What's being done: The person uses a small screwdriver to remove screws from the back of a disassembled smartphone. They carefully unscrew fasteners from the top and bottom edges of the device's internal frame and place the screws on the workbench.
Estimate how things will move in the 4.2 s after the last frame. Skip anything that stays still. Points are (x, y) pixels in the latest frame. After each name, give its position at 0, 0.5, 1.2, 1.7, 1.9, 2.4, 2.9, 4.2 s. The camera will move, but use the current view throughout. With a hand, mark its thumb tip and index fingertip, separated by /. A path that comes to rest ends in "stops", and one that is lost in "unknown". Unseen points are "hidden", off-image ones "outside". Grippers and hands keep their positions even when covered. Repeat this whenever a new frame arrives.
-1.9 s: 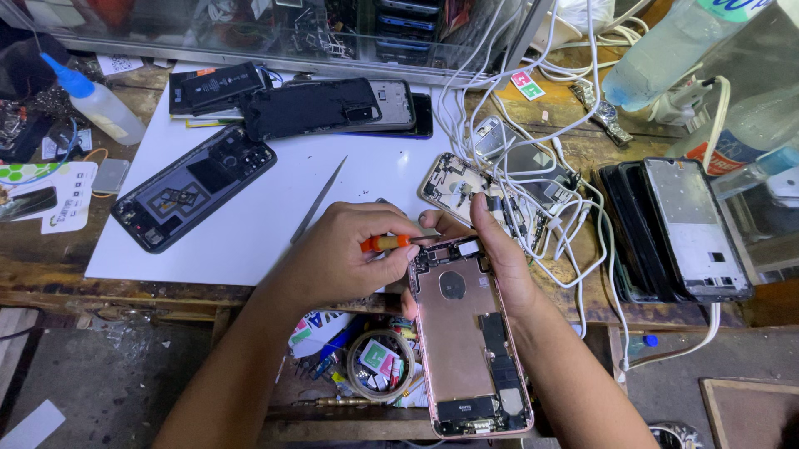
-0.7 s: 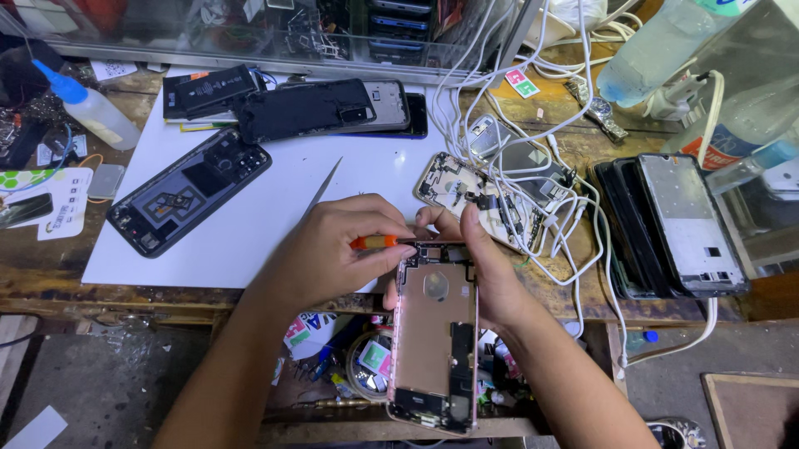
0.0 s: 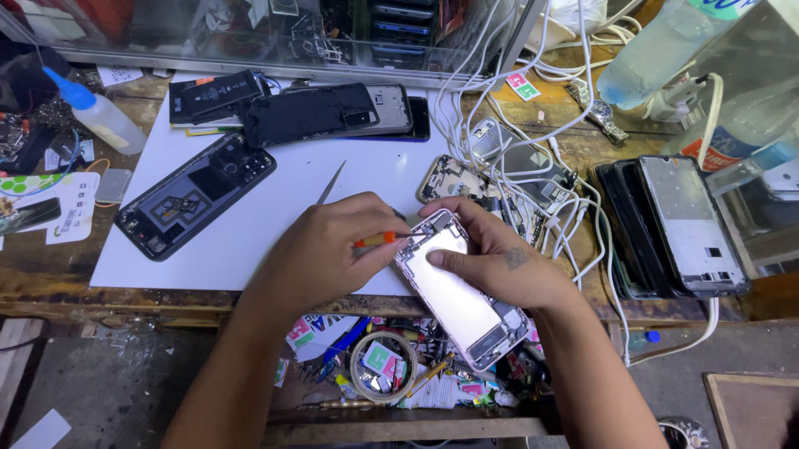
pink phone housing: (461, 291) (465, 297) (462, 294) (461, 301) (465, 310) (470, 312) stops
small orange screwdriver: (383, 238) (384, 248) (382, 228) (346, 205) (349, 209) (339, 215) (381, 239) (392, 244)
left hand: (399, 250)/(404, 229) (396, 263)/(400, 255) (403, 242)/(392, 234) (351, 217)/(337, 213) (350, 214)/(336, 218) (345, 223)/(324, 228) (407, 238)/(393, 239) (409, 270)/(399, 260)
right hand: (428, 259)/(419, 214) (430, 275)/(406, 225) (429, 268)/(410, 222) (424, 267)/(410, 238) (414, 261)/(422, 252) (418, 267)/(429, 252) (417, 267)/(432, 254) (427, 288)/(417, 255)

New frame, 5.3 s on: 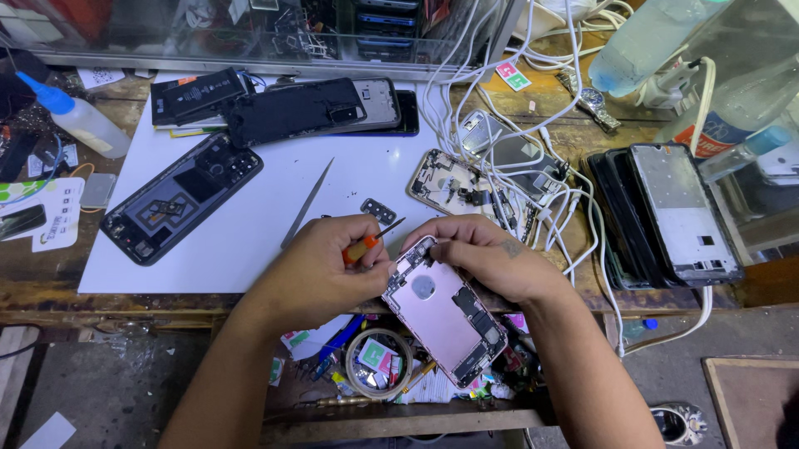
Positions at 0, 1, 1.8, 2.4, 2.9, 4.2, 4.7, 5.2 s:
small orange screwdriver: (370, 242) (387, 238) (413, 255) (413, 257) (417, 255) (416, 245) (342, 205) (335, 204)
left hand: (386, 275)/(362, 274) (400, 250)/(401, 228) (415, 268)/(416, 249) (412, 277)/(415, 248) (413, 273)/(415, 246) (415, 258)/(407, 232) (338, 215)/(325, 206) (336, 211)/(326, 204)
right hand: (434, 254)/(406, 253) (421, 259)/(397, 242) (426, 263)/(398, 237) (435, 264)/(398, 232) (430, 254)/(402, 226) (427, 249)/(401, 232) (432, 249)/(401, 235) (438, 249)/(400, 240)

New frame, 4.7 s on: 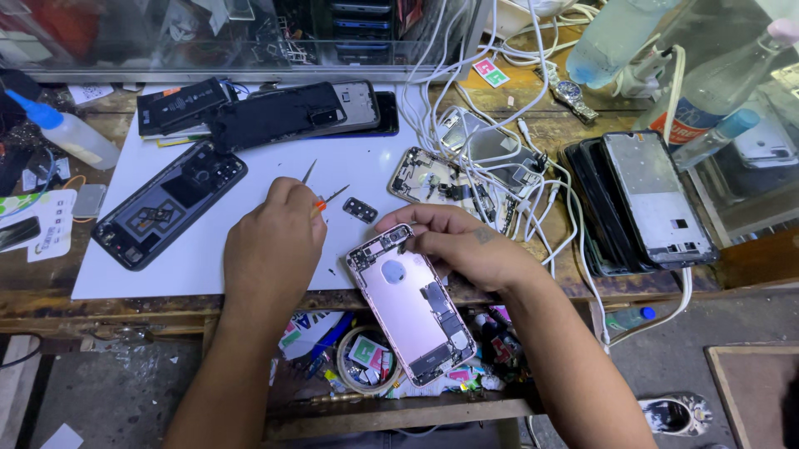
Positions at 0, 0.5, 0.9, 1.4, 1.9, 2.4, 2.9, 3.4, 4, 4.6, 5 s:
pink phone housing: (411, 304) (411, 310) (419, 317) (409, 302) (423, 295) (414, 301) (417, 303) (423, 293) (428, 293) (424, 288) (428, 293)
small orange screwdriver: (321, 206) (311, 204) (355, 239) (349, 228) (355, 236) (368, 246) (363, 244) (351, 235) (358, 231) (345, 229) (353, 238)
left hand: (316, 215)/(304, 207) (312, 211)/(303, 204) (368, 247)/(368, 232) (371, 238)/(366, 240) (384, 270)/(385, 248) (381, 286)/(380, 255) (383, 263)/(381, 249) (369, 248)/(373, 248) (371, 241)/(379, 255) (369, 249)/(361, 248) (377, 260)/(367, 260)
right hand: (409, 244)/(378, 231) (415, 244)/(379, 237) (412, 260)/(373, 246) (404, 240)/(379, 238) (410, 260)/(387, 259) (410, 278)/(390, 281) (402, 280)/(384, 281) (408, 257)/(391, 257) (395, 276)/(387, 261) (403, 237)/(387, 252) (400, 236)/(403, 268)

